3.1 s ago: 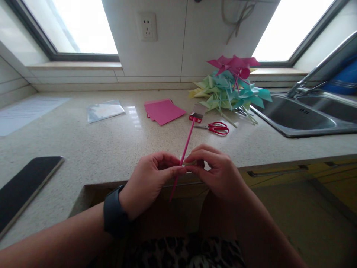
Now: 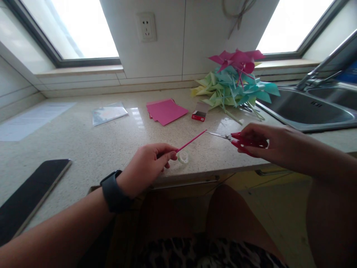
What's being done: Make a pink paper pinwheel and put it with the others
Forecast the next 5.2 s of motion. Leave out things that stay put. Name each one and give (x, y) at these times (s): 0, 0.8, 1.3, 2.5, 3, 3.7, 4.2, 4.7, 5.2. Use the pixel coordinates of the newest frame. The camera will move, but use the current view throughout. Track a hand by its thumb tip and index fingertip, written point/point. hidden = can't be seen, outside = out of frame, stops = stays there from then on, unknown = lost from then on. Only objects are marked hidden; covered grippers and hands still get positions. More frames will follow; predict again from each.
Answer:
rolled pink paper stick: (177, 152) (178, 149) (177, 148) (171, 147) (173, 143) (178, 146) (178, 148) (180, 150) (181, 148)
small tape roll: (183, 157) (181, 156) (180, 154) (181, 143) stops
red-handled scissors: (234, 139) (204, 149) (203, 146) (223, 132) (227, 129) stops
left hand: (176, 154)/(180, 153) (175, 151)/(180, 147) (174, 151)/(180, 147) (173, 146)/(175, 147) (173, 144)/(172, 141) (179, 152)/(176, 154) (179, 152)/(177, 158) (180, 154)/(180, 166) (180, 155)/(182, 157)
right hand: (236, 151)/(237, 143) (209, 155)/(211, 147) (208, 149)/(216, 149) (228, 131)/(227, 133) (174, 143)/(174, 148) (177, 148)/(177, 149) (178, 147)/(179, 149) (178, 150)/(178, 151) (179, 147)/(180, 149)

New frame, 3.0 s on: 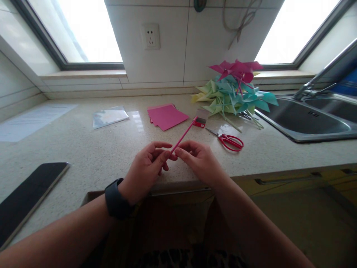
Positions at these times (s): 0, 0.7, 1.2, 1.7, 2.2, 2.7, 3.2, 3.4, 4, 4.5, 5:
rolled pink paper stick: (173, 150) (178, 153) (178, 155) (179, 157) (181, 155) (166, 145) (164, 150) (164, 150) (166, 147) (167, 140) (167, 129)
small tape roll: (181, 151) (181, 151) (181, 151) (181, 151) (181, 151) (183, 150) (193, 127) (193, 121) hidden hidden hidden
small red box: (199, 122) (199, 122) (199, 122) (199, 122) (199, 122) (199, 122) (199, 120) (201, 116) (206, 114) stops
left hand: (173, 151)/(172, 147) (179, 159)/(175, 161) (179, 159)/(177, 165) (180, 161)/(179, 173) (179, 162)/(181, 164) (164, 149)/(166, 148) (162, 151)/(164, 149) (162, 151)/(163, 151) (163, 152)/(166, 145) (165, 155)/(161, 140) (163, 153)/(158, 135)
right hand: (174, 150)/(174, 154) (177, 155)/(177, 156) (178, 154)/(178, 156) (178, 157)/(178, 158) (179, 154)/(179, 156) (187, 158)/(182, 150) (193, 136)/(190, 127) (193, 129)/(193, 122) (179, 127)/(172, 118) (175, 131)/(172, 124) (176, 125)/(176, 121)

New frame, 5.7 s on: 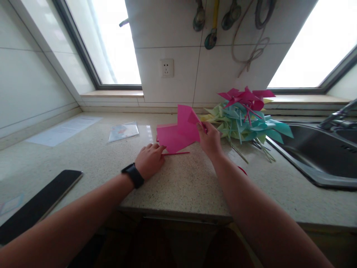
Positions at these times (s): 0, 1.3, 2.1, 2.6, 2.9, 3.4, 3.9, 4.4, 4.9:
pink paper square: (188, 124) (162, 135) (160, 156) (159, 155) (162, 156) (167, 159) (177, 165) (176, 173) (173, 170)
left hand: (163, 155)/(167, 149) (161, 160)/(167, 158) (157, 153)/(161, 151) (159, 156)/(165, 151) (164, 160)/(171, 156) (170, 171)/(178, 161) (174, 177)/(180, 173) (175, 171)/(176, 173) (174, 171)/(175, 165)
right hand: (198, 123)/(197, 126) (179, 138)/(174, 140) (180, 180)/(171, 163) (183, 162)/(180, 163) (183, 159)/(182, 162) (186, 159)/(187, 162) (182, 162)/(182, 161) (179, 166)/(182, 172) (180, 165)/(180, 162)

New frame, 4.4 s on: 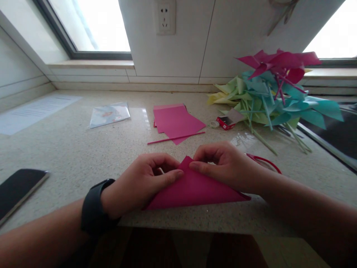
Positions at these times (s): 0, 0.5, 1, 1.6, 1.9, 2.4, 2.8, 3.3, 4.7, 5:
left hand: (184, 172)/(184, 173) (182, 172)/(182, 162) (180, 170)/(181, 159) (180, 171)/(182, 157) (180, 172)/(182, 158) (179, 171)/(183, 157) (179, 172)/(183, 158) (178, 174)/(183, 159) (178, 173)/(182, 161) (177, 169)/(180, 164)
right hand: (189, 165)/(194, 172) (190, 162)/(189, 157) (194, 166)/(191, 158) (195, 165)/(189, 159) (194, 165)/(189, 160) (195, 164)/(190, 160) (195, 165)/(190, 160) (196, 165)/(190, 160) (195, 167)/(190, 161) (194, 172)/(188, 168)

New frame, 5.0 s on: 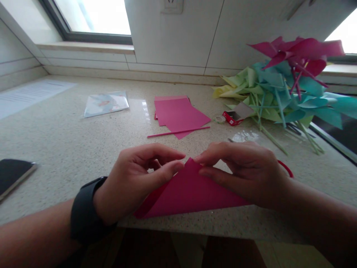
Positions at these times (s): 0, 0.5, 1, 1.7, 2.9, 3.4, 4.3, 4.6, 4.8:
pink paper square: (192, 191) (190, 196) (187, 193) (186, 184) (213, 232) (211, 225) (228, 261) (228, 257) (228, 256)
left hand: (181, 166)/(184, 161) (183, 170)/(183, 172) (184, 166)/(182, 171) (185, 157)/(180, 162) (196, 192)/(195, 183) (194, 187)/(191, 178) (201, 208)/(208, 198) (201, 207)/(207, 196) (201, 208)/(208, 194)
right hand: (201, 171)/(195, 166) (199, 176)/(192, 171) (198, 170)/(193, 165) (210, 146)/(204, 142) (216, 198)/(220, 204) (235, 189)/(223, 188) (246, 205)/(238, 207) (244, 208)/(238, 207) (244, 206)/(236, 206)

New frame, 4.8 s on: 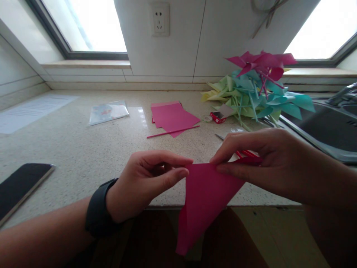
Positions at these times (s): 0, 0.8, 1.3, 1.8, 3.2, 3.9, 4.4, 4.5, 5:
pink paper square: (205, 197) (205, 196) (206, 197) (205, 206) (204, 188) (207, 188) (212, 197) stops
left hand: (189, 173)/(193, 163) (188, 175)/(192, 163) (189, 174)/(192, 168) (192, 176)/(196, 179) (183, 168)/(182, 177) (183, 172)/(181, 181) (180, 179)/(180, 189) (181, 179)/(181, 189) (179, 182)/(186, 190)
right hand: (214, 167)/(211, 170) (214, 168)/(212, 171) (215, 168)/(213, 172) (215, 177)/(209, 179) (238, 152)/(237, 154) (245, 148)/(246, 150) (261, 153)/(263, 155) (262, 153)/(265, 155) (265, 151)/(263, 152)

